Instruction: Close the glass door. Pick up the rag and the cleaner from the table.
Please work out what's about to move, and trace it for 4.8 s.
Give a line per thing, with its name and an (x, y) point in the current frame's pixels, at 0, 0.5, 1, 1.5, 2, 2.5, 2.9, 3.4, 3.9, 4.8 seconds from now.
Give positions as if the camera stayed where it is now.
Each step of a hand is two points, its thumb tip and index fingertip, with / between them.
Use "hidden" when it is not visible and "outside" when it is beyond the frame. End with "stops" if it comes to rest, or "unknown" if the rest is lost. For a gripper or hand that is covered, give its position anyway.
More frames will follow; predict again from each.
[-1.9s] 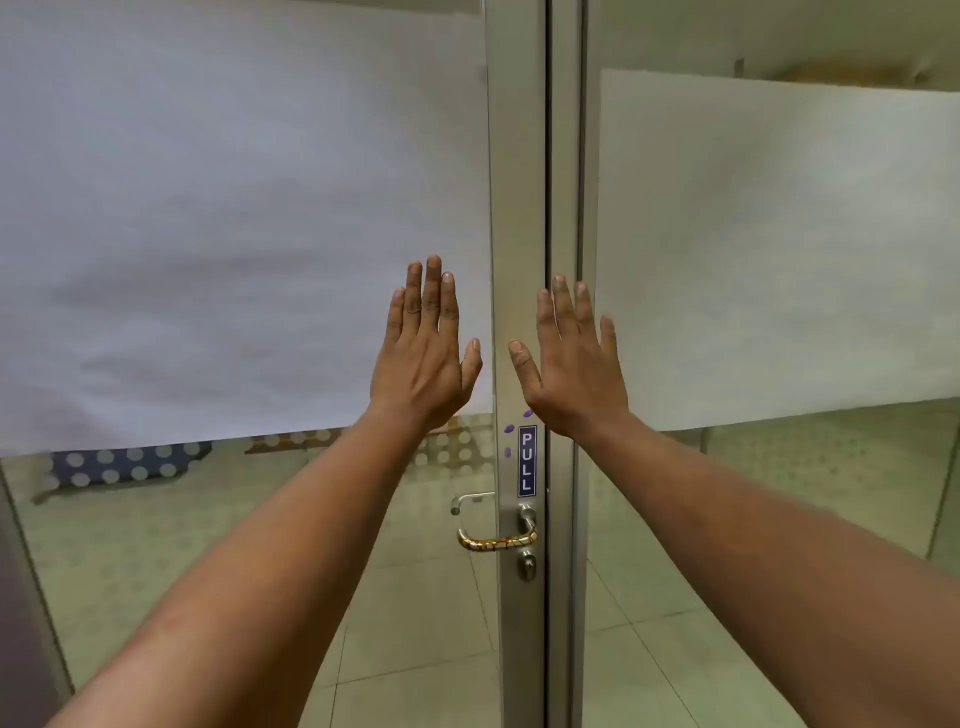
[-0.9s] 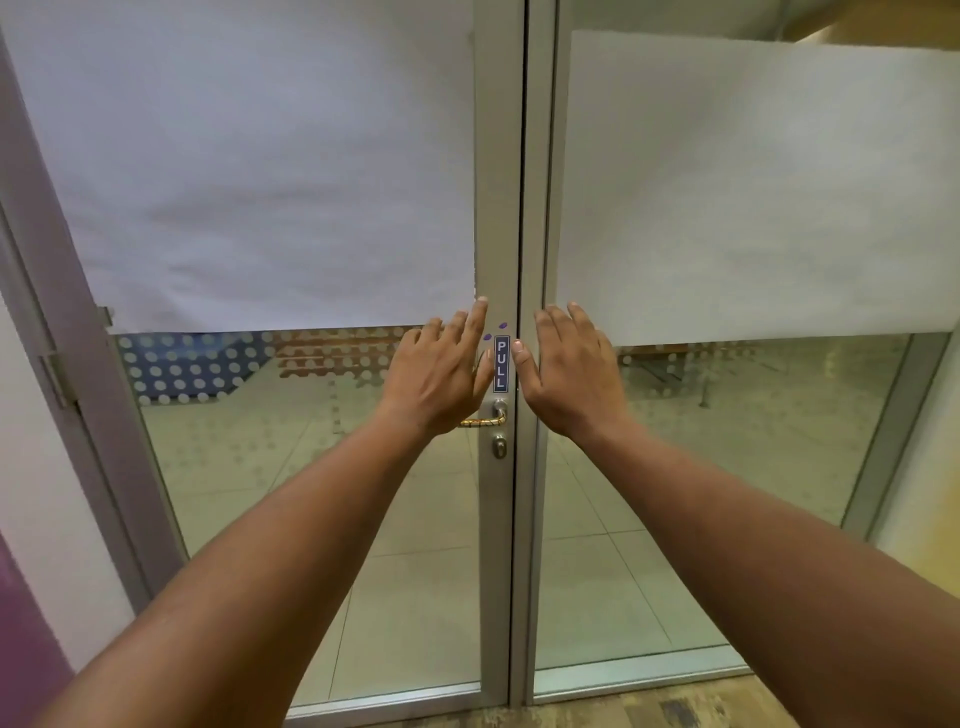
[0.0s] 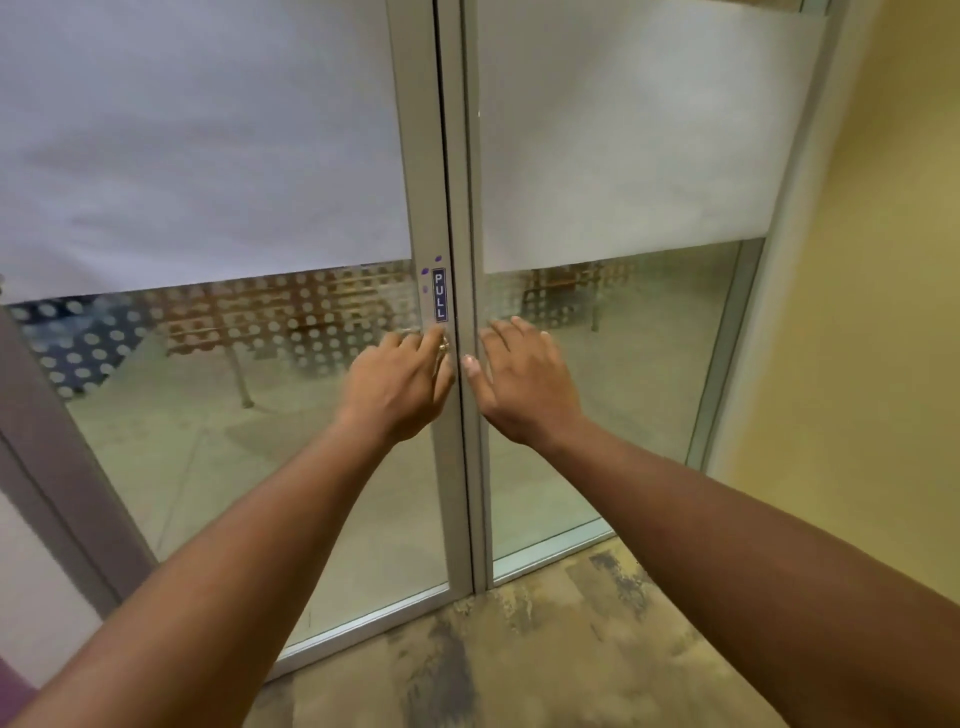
left hand: (449, 360)/(433, 340) (541, 425)/(521, 378) (762, 533)/(721, 466) outside/(937, 563) outside outside outside outside outside outside
right hand: (472, 361)/(485, 338) (558, 423)/(574, 396) (772, 514)/(777, 481) outside outside outside outside outside outside outside

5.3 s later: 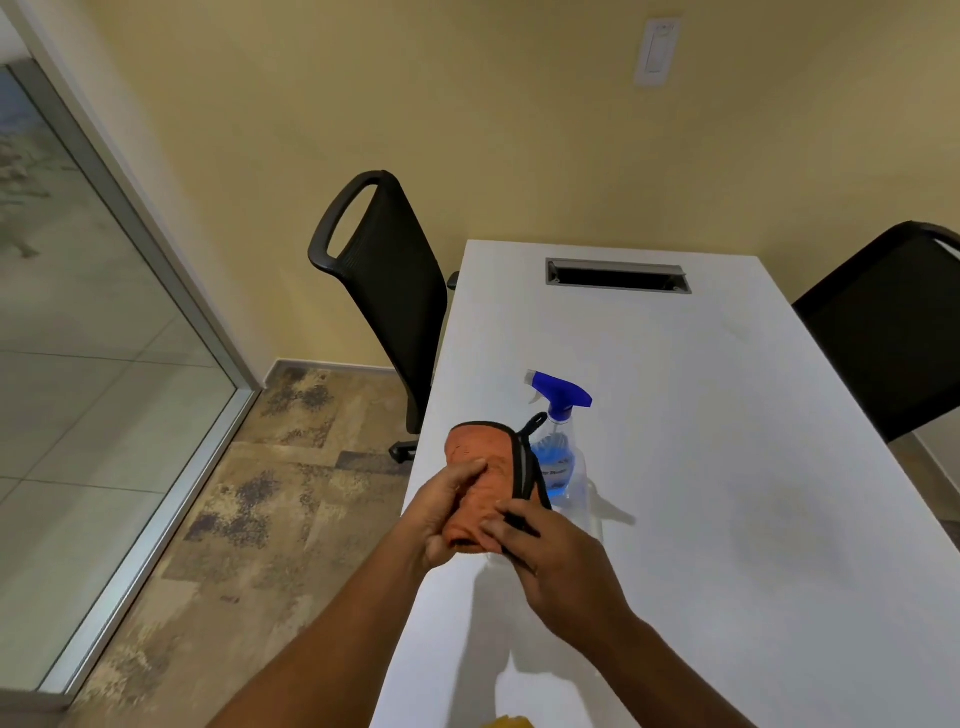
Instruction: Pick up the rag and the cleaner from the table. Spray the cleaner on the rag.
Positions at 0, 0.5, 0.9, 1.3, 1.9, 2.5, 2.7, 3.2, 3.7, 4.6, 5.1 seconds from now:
orange rag with black trim: (490, 483) (480, 493) (505, 497) (503, 503) (479, 496) (463, 466) (471, 452) (473, 453) (464, 454) (472, 465) (461, 462)
blue glass cleaner spray bottle: (557, 443) (557, 443) (557, 443) (557, 443) (550, 448) (569, 437) (579, 477) (589, 527) (611, 549) (613, 527) (609, 514)
left hand: (493, 468)/(496, 483) (478, 458)/(482, 474) (516, 470)/(508, 466) (510, 475)/(498, 474) (450, 445)/(473, 462) (418, 412)/(466, 427) (426, 401)/(473, 416) (433, 402)/(477, 415) (425, 402)/(469, 416) (435, 408)/(479, 425) (413, 413)/(463, 425)
right hand: (503, 561)/(487, 521) (522, 556)/(501, 542) (515, 461)/(519, 469) (520, 458)/(520, 457) (539, 417)/(555, 413) (549, 367)/(566, 370) (543, 386)/(537, 384) (512, 416)/(524, 434) (520, 440)/(538, 452) (506, 418)/(533, 429) (544, 403)/(556, 413)

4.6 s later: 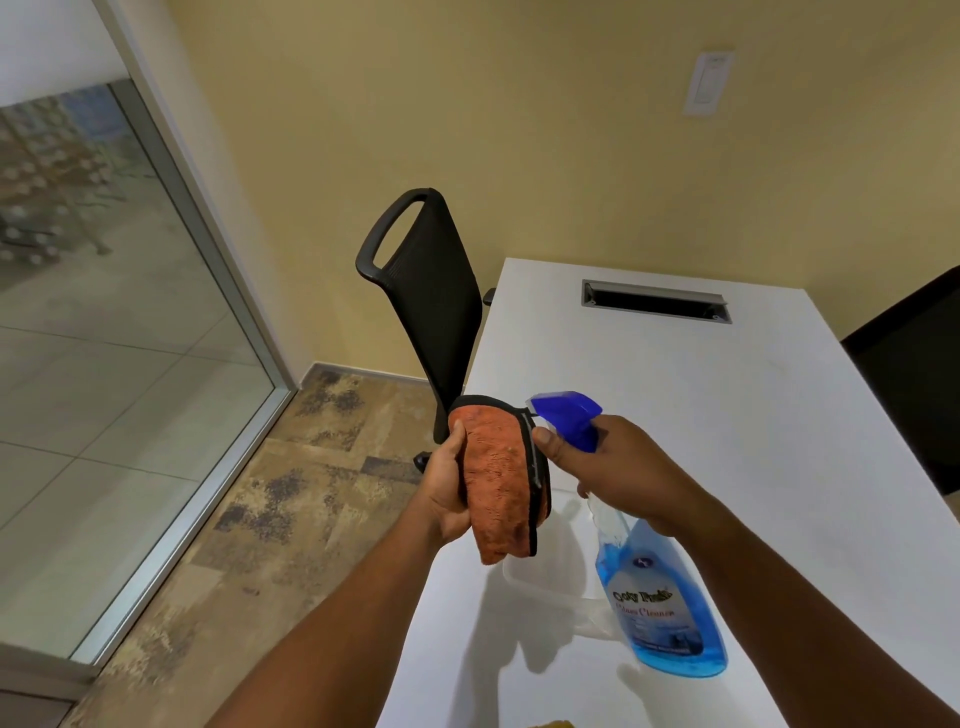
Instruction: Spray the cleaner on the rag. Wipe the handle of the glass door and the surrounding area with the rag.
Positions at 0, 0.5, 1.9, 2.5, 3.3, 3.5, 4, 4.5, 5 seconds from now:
orange rag with black trim: (499, 476) (487, 472) (467, 490) (465, 489) (393, 517) (308, 555) (28, 699) outside outside
blue glass cleaner spray bottle: (638, 552) (634, 539) (570, 456) (562, 467) (587, 446) (587, 446) (587, 446) hidden hidden
left hand: (466, 418)/(507, 438) (445, 420)/(492, 437) (422, 442)/(462, 452) (416, 442)/(454, 448) (315, 464)/(388, 462) (203, 495)/(307, 484) outside/(35, 623) outside outside
right hand: (537, 430)/(563, 444) (576, 419)/(587, 430) (563, 409)/(570, 398) (556, 425)/(562, 411) (442, 455)/(456, 447) (305, 494)/(334, 491) outside/(42, 646) outside outside

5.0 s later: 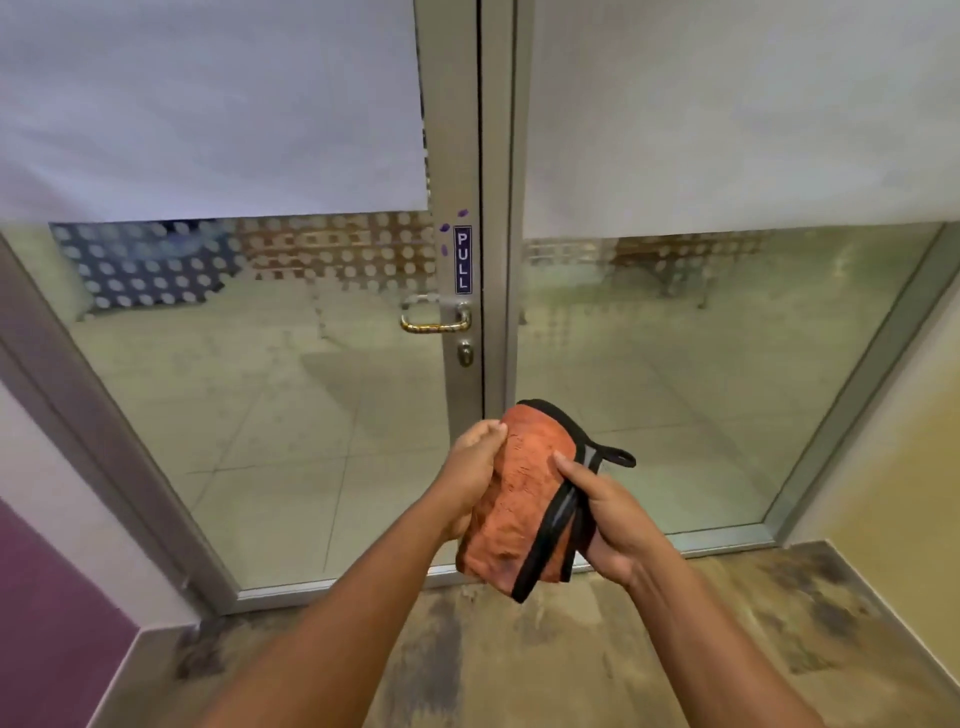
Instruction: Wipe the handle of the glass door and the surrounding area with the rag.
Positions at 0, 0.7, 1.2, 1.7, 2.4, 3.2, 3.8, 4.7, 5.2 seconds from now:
orange rag with black trim: (528, 498) (449, 359) (438, 327) (468, 285) (463, 251) (456, 254) (464, 249) (456, 251) (449, 255)
left hand: (504, 421)/(522, 434) (439, 290)/(455, 304) (401, 185)/(411, 202) (432, 166)/(442, 141) (424, 160)/(446, 123) (418, 171)/(441, 129) stops
right hand: (547, 460)/(532, 468) (469, 320)/(458, 329) (459, 287)/(460, 295) (489, 249)/(487, 256) (480, 215)/(478, 225) (466, 218)/(474, 202) (476, 210)/(474, 205) (453, 216)/(467, 191) (460, 253)/(457, 218)

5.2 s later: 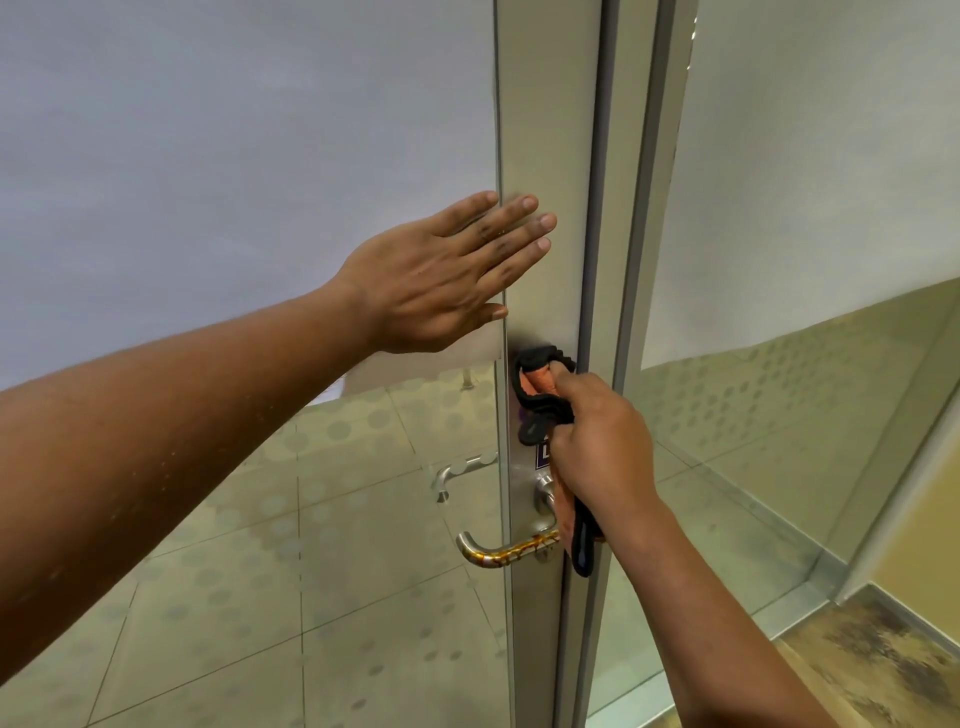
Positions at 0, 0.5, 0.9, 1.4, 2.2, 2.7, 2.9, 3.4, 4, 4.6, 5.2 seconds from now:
orange rag with black trim: (549, 428) (562, 428) (541, 433) (564, 435) (586, 449) (534, 439) (547, 467) (521, 518) (513, 451) (542, 431) (536, 451)
right hand: (567, 420)/(551, 363) (568, 392)/(544, 335) (562, 441)/(536, 387) (567, 406)/(538, 351) (586, 423)/(560, 370) (554, 450)/(531, 397) (551, 467)/(530, 424) (542, 477)/(538, 471) (539, 413)/(533, 412) (574, 373)/(571, 360) (523, 370)/(518, 346)

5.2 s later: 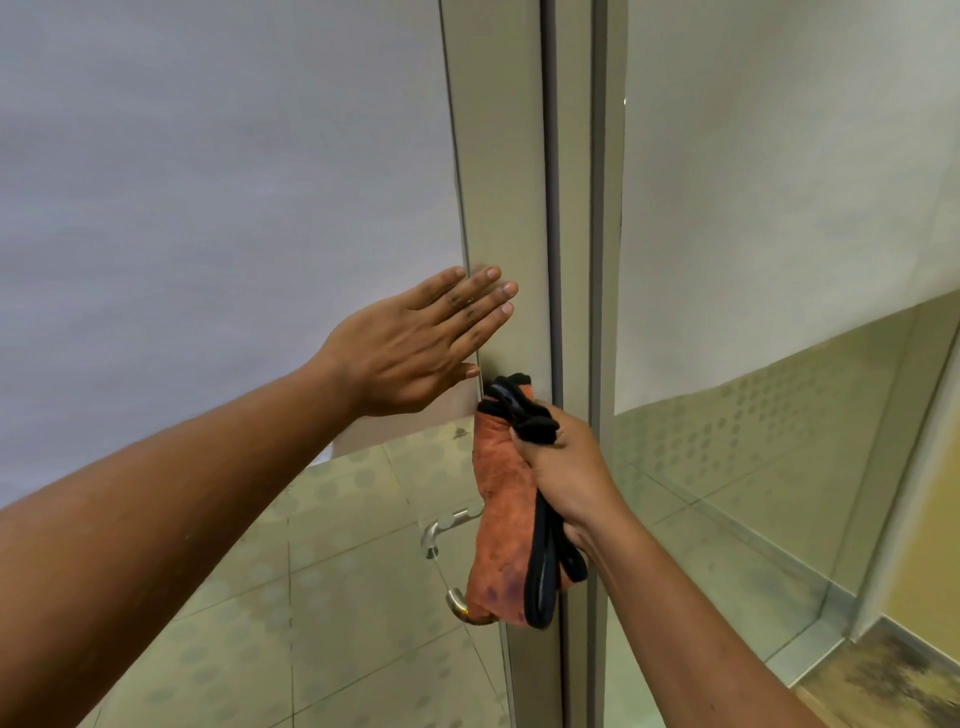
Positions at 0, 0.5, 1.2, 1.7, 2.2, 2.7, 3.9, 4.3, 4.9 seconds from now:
orange rag with black trim: (514, 503) (546, 487) (566, 516) (552, 557) (563, 614) (584, 629) (594, 611) (583, 624) (568, 669)
left hand: (483, 361)/(510, 290) (483, 362)/(510, 290) (482, 372)/(514, 299) (496, 395)/(524, 322) (494, 439)/(520, 362) stops
right hand: (498, 424)/(492, 402) (506, 418)/(513, 381) (560, 511)/(535, 500) (547, 555)/(518, 531) (546, 580)/(520, 573) (565, 579)/(535, 575) (561, 545)/(547, 551) (564, 569)/(529, 542) (554, 612)/(514, 583)

